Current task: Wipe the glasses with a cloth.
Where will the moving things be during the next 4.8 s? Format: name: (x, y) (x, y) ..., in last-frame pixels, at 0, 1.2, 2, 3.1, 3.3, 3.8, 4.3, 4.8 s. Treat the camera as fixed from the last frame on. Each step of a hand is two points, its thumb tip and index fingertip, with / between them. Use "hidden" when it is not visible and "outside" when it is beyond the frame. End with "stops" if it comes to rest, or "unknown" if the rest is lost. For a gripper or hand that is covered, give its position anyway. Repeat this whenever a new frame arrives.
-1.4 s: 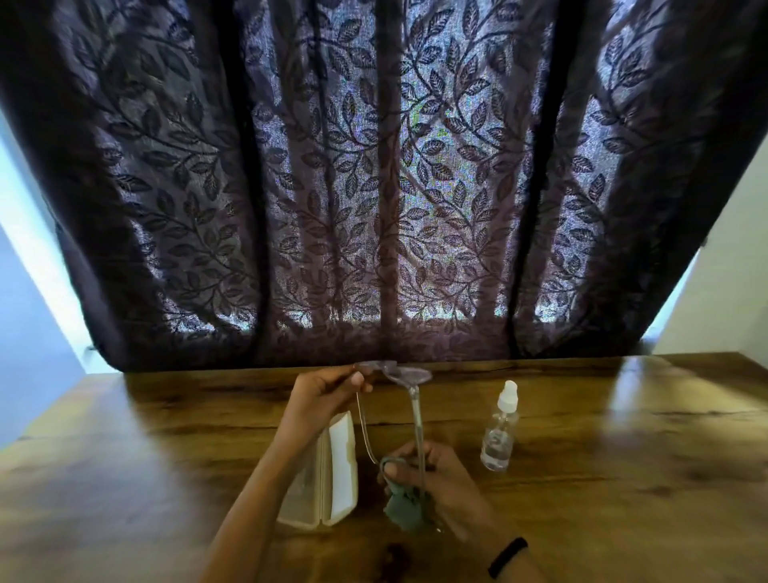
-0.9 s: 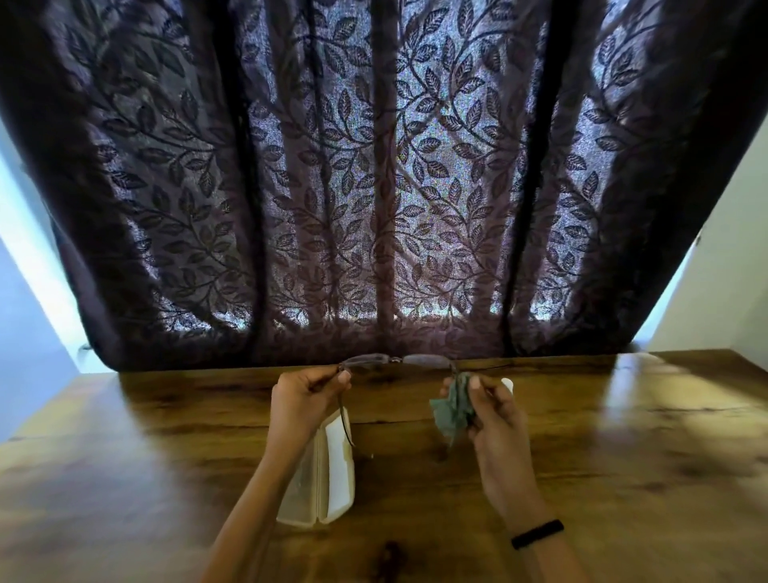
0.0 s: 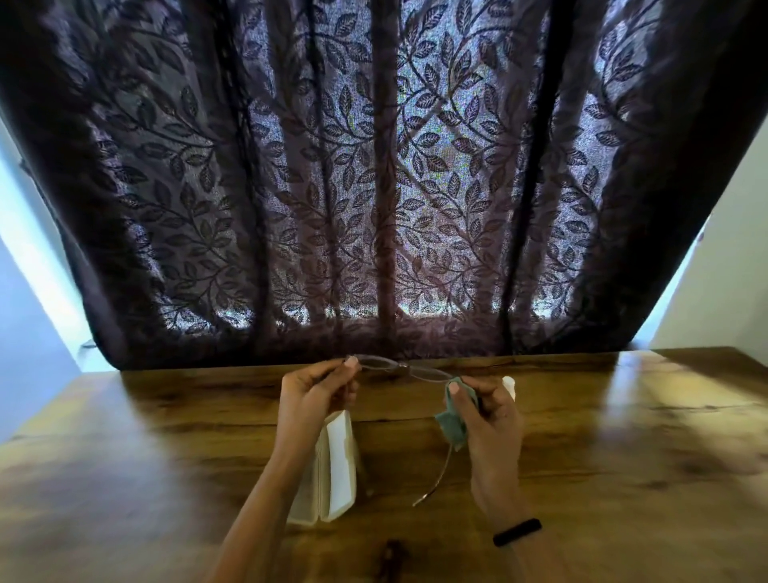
thin-framed eyeglasses: (402, 369) (381, 347) (394, 359) (402, 374) (395, 364) (376, 343) (376, 345) (383, 361)
green cleaning cloth: (456, 416) (433, 444) (439, 408) (443, 397) (435, 409) (418, 446) (440, 477) (451, 477)
left hand: (353, 364)/(363, 365) (331, 355)/(347, 367) (344, 363)/(362, 375) (358, 380)/(371, 388) (347, 371)/(364, 381) (323, 361)/(342, 369) (320, 362)/(339, 370) (326, 367)/(345, 379)
right hand: (453, 387)/(460, 382) (428, 426)/(443, 417) (435, 392)/(456, 368) (439, 385)/(472, 359) (429, 400)/(459, 369) (409, 438)/(432, 403) (432, 465)/(435, 434) (461, 396)/(447, 374)

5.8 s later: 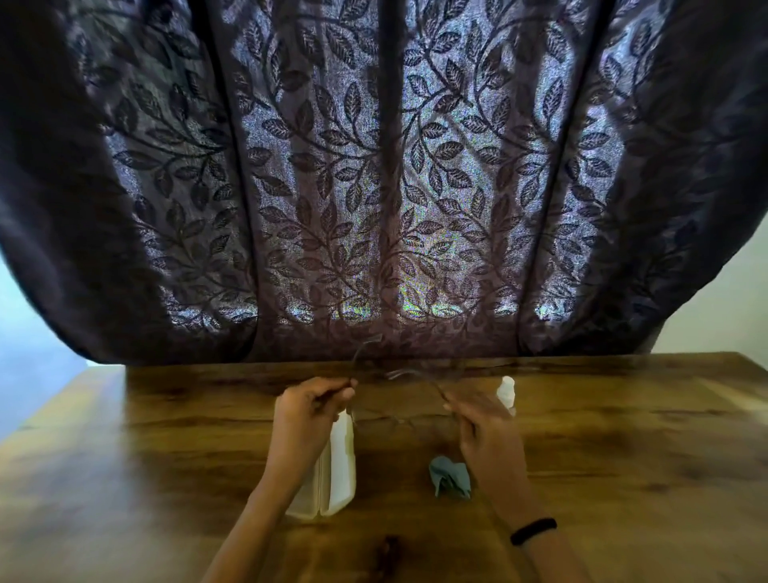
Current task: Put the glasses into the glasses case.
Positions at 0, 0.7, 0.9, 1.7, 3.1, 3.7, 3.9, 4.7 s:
thin-framed eyeglasses: (400, 416) (401, 412) (405, 410) (332, 407) (347, 450) (350, 451) (350, 451) (346, 447)
translucent cream glasses case: (324, 466) (324, 466) (324, 466) (324, 466) (324, 466) (324, 466) (324, 466) (324, 451)
left hand: (349, 392)/(355, 381) (353, 388)/(361, 379) (363, 405)/(371, 402) (298, 439)/(313, 426) (331, 491)/(329, 447) (348, 482)/(337, 458) (351, 481)/(338, 458) (351, 465)/(338, 429)
right hand: (458, 416)/(441, 395) (450, 409)/(446, 395) (445, 407)/(440, 396) (357, 364)/(353, 360) (356, 406)/(354, 409) (362, 416)/(360, 417) (359, 415)/(359, 416) (361, 406)/(358, 413)

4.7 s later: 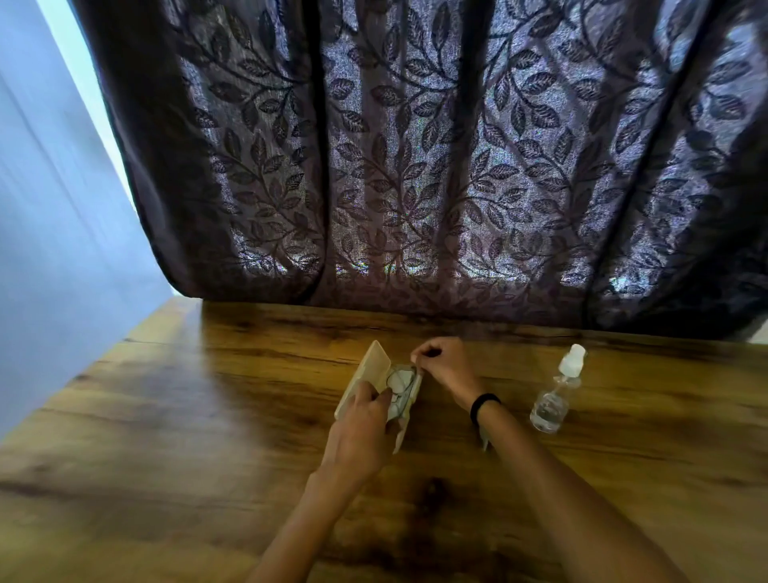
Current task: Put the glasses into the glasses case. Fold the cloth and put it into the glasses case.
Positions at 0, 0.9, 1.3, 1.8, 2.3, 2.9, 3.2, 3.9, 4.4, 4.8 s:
green cleaning cloth: (485, 440) (485, 440) (485, 440) (485, 440) (485, 440) (505, 436) (496, 451) (491, 451) (495, 442) (486, 451)
clear spray bottle with white nozzle: (557, 392) (557, 392) (560, 393) (550, 384) (547, 369) stops
left hand: (403, 409)/(392, 375) (513, 394)/(510, 363) (550, 399)/(548, 363) (547, 390)/(543, 358) (526, 387)/(523, 345) (486, 433)/(492, 423) (476, 422)/(476, 418) (465, 406)/(464, 407) (463, 409)/(467, 403) (449, 425)/(464, 435)
right hand: (415, 358)/(412, 363) (592, 343)/(591, 337) (571, 390)/(585, 375) (554, 382)/(561, 367) (556, 377)/(573, 360) (519, 421)/(518, 410) (521, 421)/(521, 416) (524, 431)/(521, 422) (538, 422)/(524, 404) (528, 460)/(521, 454)

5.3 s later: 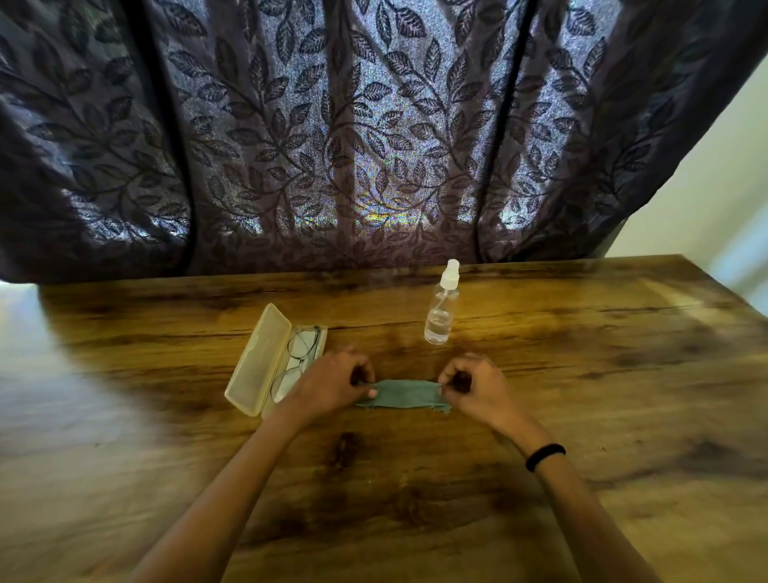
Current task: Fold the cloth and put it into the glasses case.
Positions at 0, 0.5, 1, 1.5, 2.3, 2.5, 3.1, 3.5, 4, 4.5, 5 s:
green cleaning cloth: (406, 394) (409, 390) (401, 392) (386, 393) (387, 395) (389, 394) (356, 366) (294, 359) (299, 358) (299, 358) hidden
translucent cream glasses case: (275, 363) (275, 363) (275, 363) (275, 363) (275, 363) (275, 363) (275, 363) (275, 363) (275, 363) (288, 370) (295, 371)
left hand: (376, 389)/(373, 381) (379, 381)/(374, 370) (371, 368)/(365, 348) (364, 368)/(365, 354) (373, 367)/(374, 355) (378, 387)/(374, 364) (341, 363)/(339, 355) (279, 356)/(275, 349) (241, 332)/(256, 340) (290, 344)/(281, 328) (323, 357)/(291, 322)
right hand: (438, 393)/(440, 387) (438, 381)/(439, 366) (425, 359)/(426, 346) (402, 358)/(388, 352) (404, 376)/(408, 369) (405, 377)/(406, 375) (360, 340)/(359, 332) (283, 332)/(286, 328) (324, 349)/(326, 338) (315, 356)/(323, 331) (320, 359)/(322, 331)

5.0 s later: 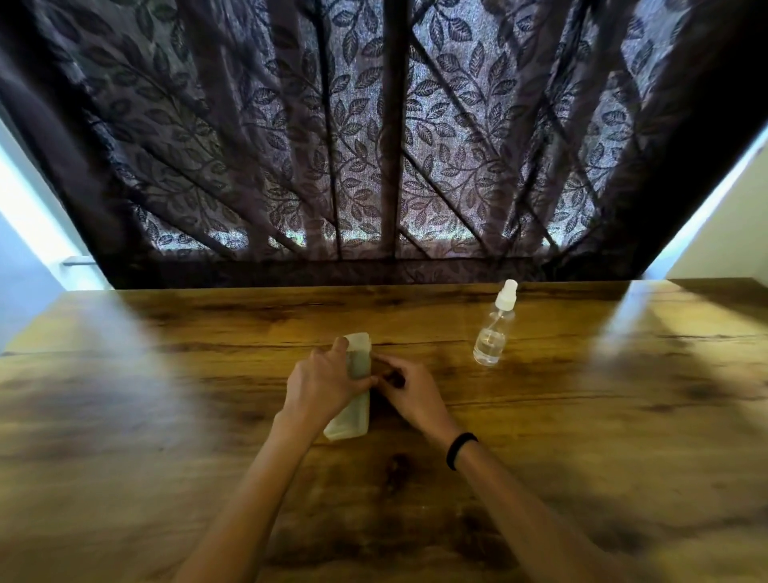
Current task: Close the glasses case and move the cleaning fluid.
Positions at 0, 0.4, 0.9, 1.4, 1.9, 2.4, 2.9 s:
clear spray bottle with white nozzle: (494, 327) (494, 327) (494, 327) (497, 327) (445, 299) (383, 299) (378, 299)
left hand: (375, 374)/(342, 337) (381, 374)/(346, 336) (394, 325)/(372, 295) (488, 295)/(502, 304) (439, 280)/(455, 289) (378, 266)/(389, 275) (368, 271)/(381, 276)
right hand: (371, 376)/(372, 347) (378, 376)/(374, 351) (424, 340)/(423, 323) (504, 324)/(511, 307) (448, 296)/(450, 274) (389, 286)/(390, 269) (385, 288)/(385, 278)

